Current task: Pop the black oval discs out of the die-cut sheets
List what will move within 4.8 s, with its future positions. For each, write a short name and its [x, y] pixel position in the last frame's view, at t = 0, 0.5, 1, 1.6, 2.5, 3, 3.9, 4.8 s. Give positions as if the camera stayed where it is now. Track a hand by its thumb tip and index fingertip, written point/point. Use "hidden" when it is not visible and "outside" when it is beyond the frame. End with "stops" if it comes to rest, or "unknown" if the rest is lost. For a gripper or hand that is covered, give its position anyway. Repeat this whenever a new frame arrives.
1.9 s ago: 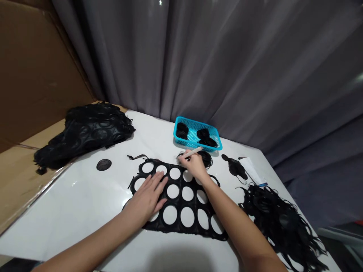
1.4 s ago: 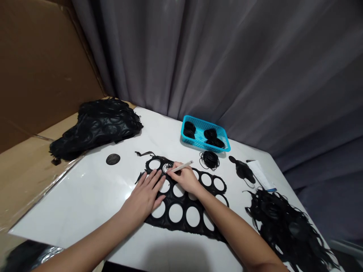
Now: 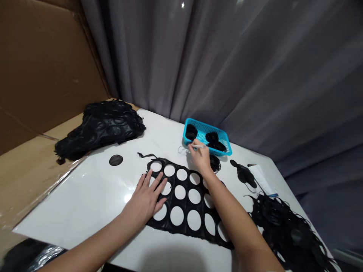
white pen-shaped tool: [197, 146] [170, 165] [169, 172] [198, 152] [215, 183] [197, 195] [196, 170] [180, 191]
bunch of thin black rubber rings: [184, 150] [158, 166] [156, 167] [182, 163] [199, 192] [185, 195] [183, 174] [165, 189]
left hand: [165, 196]/[167, 180] [160, 195]/[158, 178] [159, 194]/[158, 178] [160, 187]/[160, 172] [177, 207]/[181, 196] [171, 216]/[180, 200] [167, 217]/[169, 197] [162, 219]/[165, 200]
right hand: [190, 145]/[190, 149] [157, 171]/[161, 174] [156, 174]/[158, 178] [182, 156]/[190, 159] [197, 191]/[203, 192] [183, 198]/[186, 201] [183, 176]/[188, 179] [166, 196]/[169, 201]

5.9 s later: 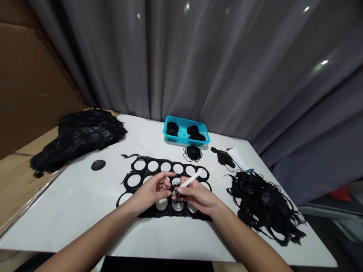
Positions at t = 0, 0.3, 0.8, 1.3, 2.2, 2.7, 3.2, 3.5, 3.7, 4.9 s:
white pen-shaped tool: [189, 181] [194, 201] [194, 182] [192, 185] [169, 167] [150, 179] [148, 177] [157, 161] [147, 188] [152, 158]
bunch of thin black rubber rings: [176, 190] [181, 206] [181, 181] [180, 181] [157, 175] [148, 171] [141, 166] [144, 170] [133, 195] [146, 154]
left hand: [173, 192]/[176, 177] [174, 203]/[181, 191] [176, 215]/[181, 199] [175, 214]/[180, 199] [145, 206]/[148, 191] [137, 211]/[140, 194] [137, 209]/[140, 194] [122, 217]/[126, 203] [125, 232]/[128, 215] [125, 235]/[129, 218]
right hand: [179, 191]/[185, 189] [190, 214]/[191, 210] [180, 187]/[182, 190] [180, 188]/[181, 190] [155, 175]/[158, 177] [136, 188]/[138, 190] [143, 171]/[142, 174] [145, 170]/[148, 172] [133, 200]/[137, 202] [146, 160]/[144, 165]

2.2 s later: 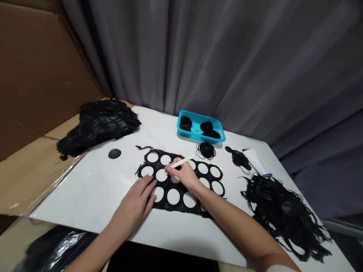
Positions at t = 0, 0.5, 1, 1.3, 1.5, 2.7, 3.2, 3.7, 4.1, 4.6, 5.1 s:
white pen-shaped tool: [181, 162] [162, 171] [160, 169] [170, 154] [160, 180] [165, 151] [174, 195] [175, 197] [176, 186] [192, 196] [190, 206]
bunch of thin black rubber rings: [169, 168] [161, 163] [153, 158] [157, 162] [146, 185] [159, 146] [155, 196] [155, 196] [163, 175] [175, 193] [175, 197]
left hand: [157, 197]/[160, 183] [149, 200]/[152, 185] [149, 199]/[152, 185] [135, 204]/[139, 191] [137, 218]/[141, 203] [138, 221]/[142, 206] [151, 224]/[155, 206] [150, 223]/[156, 208] [150, 223]/[156, 208] [167, 225]/[172, 208] [167, 225]/[173, 210]
right hand: [167, 168]/[170, 170] [148, 178]/[150, 181] [156, 162]/[154, 166] [158, 162]/[161, 164] [146, 190]/[150, 192] [159, 152]/[157, 157] [159, 201]/[161, 206] [159, 202]/[161, 209] [170, 180]/[167, 184] [178, 199]/[181, 204] [175, 205]/[178, 211]

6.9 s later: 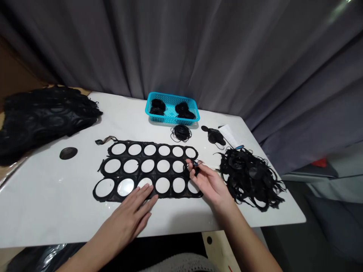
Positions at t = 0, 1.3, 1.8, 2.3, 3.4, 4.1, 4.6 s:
white pen-shaped tool: [200, 162] [221, 186] [202, 176] [188, 166] [177, 156] [177, 155] [185, 192]
bunch of thin black rubber rings: [192, 167] [205, 179] [184, 190] [167, 176] [154, 159] [152, 158] [148, 167]
left hand: [148, 212]/[159, 198] [176, 214]/[188, 196] [176, 191]/[184, 164] [167, 178]/[173, 156] [152, 154]/[154, 143] [152, 158]/[153, 143] [150, 160]/[148, 143]
right hand: [197, 164]/[200, 163] [204, 183]/[208, 190] [190, 188]/[194, 186] [175, 178]/[180, 175] [167, 161]/[171, 161] [168, 162]/[172, 163] [157, 193]/[156, 197]

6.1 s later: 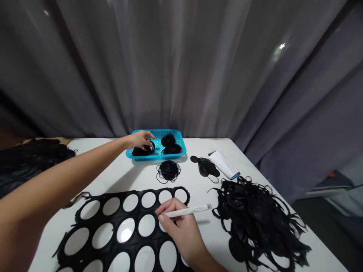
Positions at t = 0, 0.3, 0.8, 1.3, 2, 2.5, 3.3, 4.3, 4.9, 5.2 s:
white pen-shaped tool: [186, 212] [184, 212] [216, 196] [199, 196] [197, 194] [219, 179] [206, 218] [220, 258] [217, 264] outside
bunch of thin black rubber rings: hidden hidden hidden hidden hidden [206, 184] [190, 219] [194, 249] stops
left hand: [157, 144]/[156, 140] [147, 143]/[146, 140] [147, 149]/[147, 145] [181, 244]/[186, 218] [180, 241]/[186, 218] [182, 247]/[186, 225] [179, 255]/[188, 233] outside/[194, 269] stops
right hand: [159, 215]/[163, 220] [158, 216]/[161, 220] [190, 188]/[191, 193] [185, 199]/[186, 203] [183, 201]/[185, 205] [206, 178]/[204, 180] [189, 225]/[193, 230] [199, 261]/[199, 269] [197, 264]/outside [201, 250]/[197, 252]

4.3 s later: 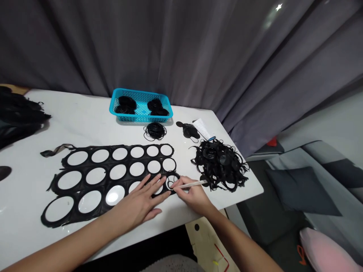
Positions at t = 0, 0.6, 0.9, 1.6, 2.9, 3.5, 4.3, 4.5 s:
white pen-shaped tool: [190, 184] [188, 188] [182, 198] [173, 187] [167, 167] [164, 185] [164, 150] [165, 149]
bunch of thin black rubber rings: [172, 182] [172, 182] [171, 182] [155, 189] [153, 170] [153, 169] [151, 151] [151, 151]
left hand: [160, 208]/[171, 193] [159, 207]/[172, 193] [159, 207]/[172, 194] [145, 218]/[156, 200] [145, 195]/[153, 179] [145, 196]/[153, 181] [146, 179]/[151, 163] [146, 179]/[151, 163]
right hand: [175, 188]/[175, 192] [173, 190]/[175, 195] [178, 182]/[174, 184] [158, 195]/[161, 200] [154, 173]/[156, 177] [157, 173]/[155, 176] [152, 155]/[154, 157] [151, 156]/[154, 158]

